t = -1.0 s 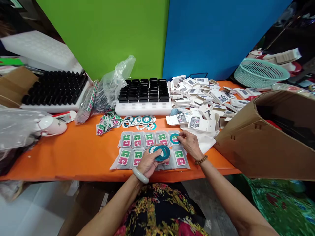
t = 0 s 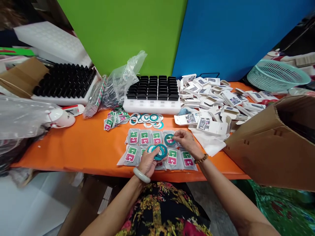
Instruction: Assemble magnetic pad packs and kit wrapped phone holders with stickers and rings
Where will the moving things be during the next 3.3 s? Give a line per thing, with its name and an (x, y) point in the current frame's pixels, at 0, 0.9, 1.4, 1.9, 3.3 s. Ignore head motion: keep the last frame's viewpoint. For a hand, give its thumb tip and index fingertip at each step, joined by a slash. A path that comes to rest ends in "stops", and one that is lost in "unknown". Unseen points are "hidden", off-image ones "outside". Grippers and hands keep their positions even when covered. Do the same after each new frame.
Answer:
stack of teal rings: (157, 152) (143, 154) (141, 153) (132, 159) (120, 162)
left hand: (163, 146)/(160, 145) (149, 146)/(147, 145) (144, 148)/(143, 145) (135, 151)/(135, 149) (121, 157)/(123, 155)
right hand: (173, 137)/(176, 138) (156, 137)/(159, 137) (149, 146)/(152, 147) (145, 137)/(149, 137) (126, 152)/(130, 152)

